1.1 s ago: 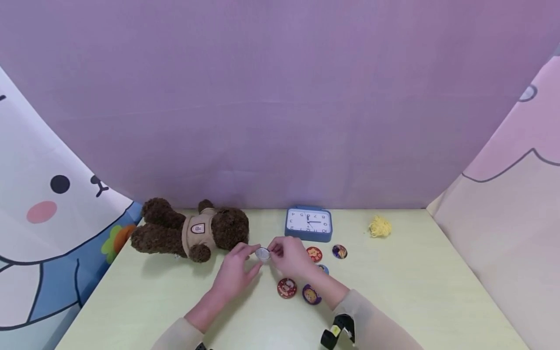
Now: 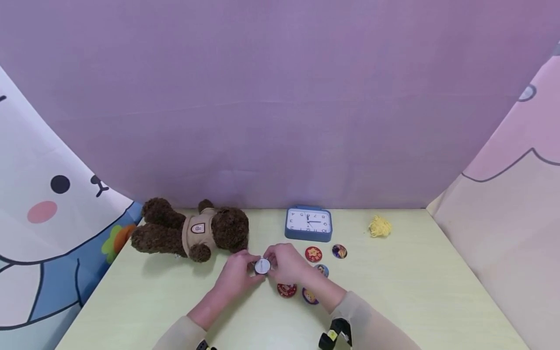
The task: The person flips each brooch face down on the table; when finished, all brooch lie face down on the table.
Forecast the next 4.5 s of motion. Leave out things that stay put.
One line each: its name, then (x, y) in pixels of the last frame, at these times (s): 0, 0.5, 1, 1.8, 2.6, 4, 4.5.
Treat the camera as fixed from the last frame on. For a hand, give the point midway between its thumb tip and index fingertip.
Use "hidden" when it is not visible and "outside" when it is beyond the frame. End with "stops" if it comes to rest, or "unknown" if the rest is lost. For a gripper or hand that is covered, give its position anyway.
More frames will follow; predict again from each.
red brooch with yellow star: hidden hidden (280, 251) (281, 252) (282, 239) (281, 248) (280, 251)
left hand: (261, 270) (261, 271) (274, 253) (278, 253) (278, 241) (279, 251) (278, 252)
right hand: (265, 267) (265, 264) (287, 250) (283, 255) (286, 240) (285, 248) (285, 251)

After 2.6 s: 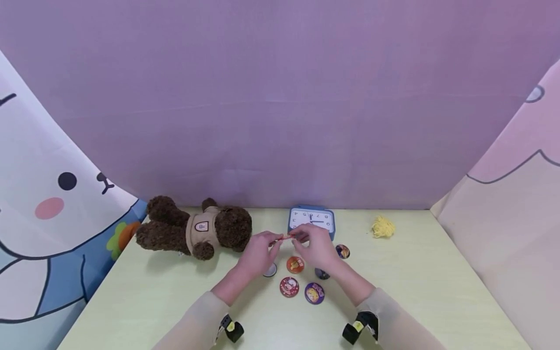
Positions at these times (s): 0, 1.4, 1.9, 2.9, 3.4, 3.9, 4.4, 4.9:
red brooch with yellow star: (285, 238) (284, 248) stops
orange round brooch: (296, 264) (296, 264) (296, 264) (295, 265) (297, 258) (296, 245) (296, 246) (296, 256)
left hand: (281, 240) (282, 250) (281, 252) (287, 265) (290, 259) (290, 243) (291, 248) (293, 260)
right hand: (289, 240) (288, 248) (288, 250) (300, 268) (299, 263) (301, 249) (299, 249) (298, 259)

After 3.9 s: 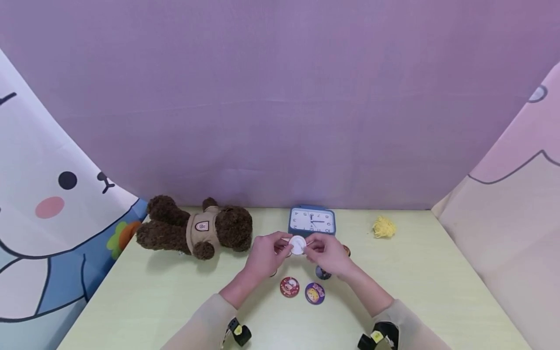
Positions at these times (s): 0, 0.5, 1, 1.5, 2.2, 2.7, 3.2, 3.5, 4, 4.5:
orange round brooch: (297, 245) (296, 246) (297, 256) (297, 262) stops
red brooch with white cartoon: (290, 287) (290, 287) (290, 287) (290, 287) (290, 287) (289, 290) (288, 277) (290, 268) (291, 270) (290, 275)
left hand: (291, 243) (292, 248) (294, 260) (293, 268) (283, 280) (287, 290) (281, 274) (283, 270) (286, 273) (286, 278)
right hand: (302, 249) (299, 249) (299, 259) (298, 265) (297, 280) (291, 293) (291, 281) (293, 270) (295, 272) (292, 279)

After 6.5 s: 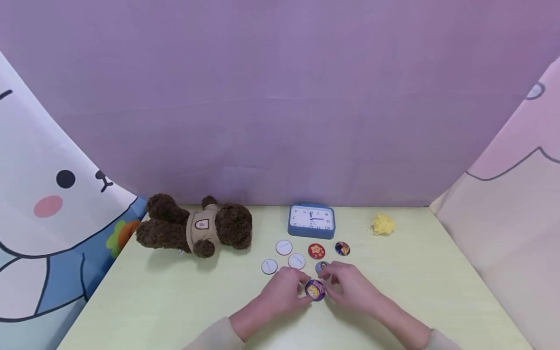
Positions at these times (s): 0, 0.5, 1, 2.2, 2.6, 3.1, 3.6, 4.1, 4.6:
purple round brooch: (315, 290) (316, 291) (316, 286) (317, 269) (317, 275) (316, 287) (316, 290) stops
left hand: (312, 292) (313, 295) (314, 287) (313, 272) (313, 277) (315, 292) (313, 295) (312, 294) (313, 273)
right hand: (320, 283) (319, 294) (320, 290) (320, 266) (318, 278) (317, 291) (316, 294) (319, 287) (331, 270)

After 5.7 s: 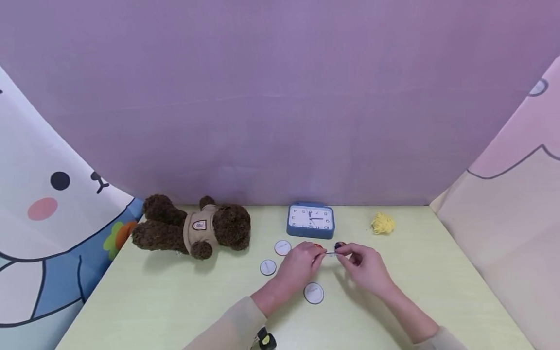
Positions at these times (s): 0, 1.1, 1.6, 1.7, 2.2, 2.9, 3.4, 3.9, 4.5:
light blue portrait brooch: (331, 254) (334, 273) (334, 280) stops
red brooch with yellow star: (315, 251) (315, 251) (315, 251) (315, 251) (315, 251) (315, 250) (317, 239) (320, 242) (321, 257)
left hand: (323, 254) (332, 278) (330, 282) (331, 285) (314, 256) (309, 256) (312, 241) (314, 239) (318, 260)
right hand: (335, 257) (338, 272) (337, 279) (339, 277) (327, 254) (320, 257) (322, 243) (326, 242) (326, 254)

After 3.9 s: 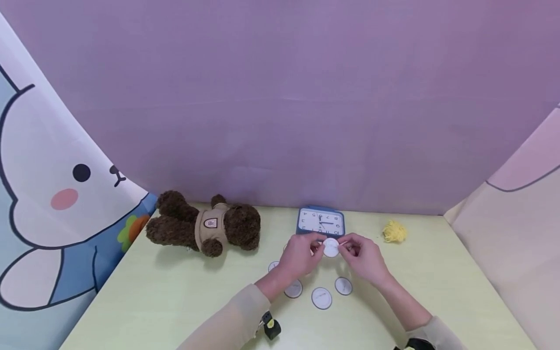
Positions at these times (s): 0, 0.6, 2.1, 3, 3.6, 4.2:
red brooch with yellow star: (331, 247) (330, 262) (329, 274) stops
dark navy and orange brooch: (351, 255) (351, 255) (351, 255) (352, 255) (347, 248) (340, 249)
left hand: (324, 244) (328, 265) (340, 256) (348, 256) (341, 250) (335, 246)
right hand: (336, 248) (336, 260) (360, 255) (355, 256) (350, 248) (346, 250)

